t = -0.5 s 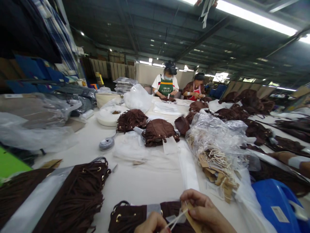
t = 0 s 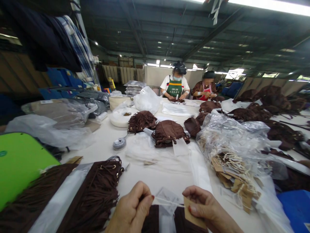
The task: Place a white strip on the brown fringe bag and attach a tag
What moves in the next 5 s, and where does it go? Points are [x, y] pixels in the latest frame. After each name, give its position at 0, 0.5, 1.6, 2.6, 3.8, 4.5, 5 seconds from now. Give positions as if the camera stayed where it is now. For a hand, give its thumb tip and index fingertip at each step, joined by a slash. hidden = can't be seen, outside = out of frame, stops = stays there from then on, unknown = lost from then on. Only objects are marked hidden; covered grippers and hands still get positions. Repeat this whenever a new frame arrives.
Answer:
brown paper tag with white string: [193, 212] [161, 213] hidden hidden hidden hidden hidden
brown fringe bag with white strip: [166, 220] [166, 220] [125, 224] [126, 223] [129, 219] [127, 218] [125, 220]
right hand: [192, 211]/[186, 196] [183, 218]/[174, 189] [138, 205]/[135, 209] [131, 207]/[133, 215] [133, 203]/[135, 213] [132, 207]/[130, 209] unknown

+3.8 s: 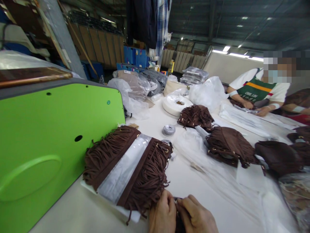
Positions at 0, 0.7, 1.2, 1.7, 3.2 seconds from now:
brown paper tag with white string: hidden hidden hidden [174, 209] [172, 199]
brown fringe bag with white strip: [179, 220] [178, 219] [178, 220] [178, 222] [183, 227]
left hand: [167, 198]/[172, 203] [166, 201]/[170, 206] [169, 200]/[173, 198] [167, 207]/[170, 207] [171, 204]/[175, 207]
right hand: [179, 202]/[177, 211] [179, 207]/[174, 204] unknown

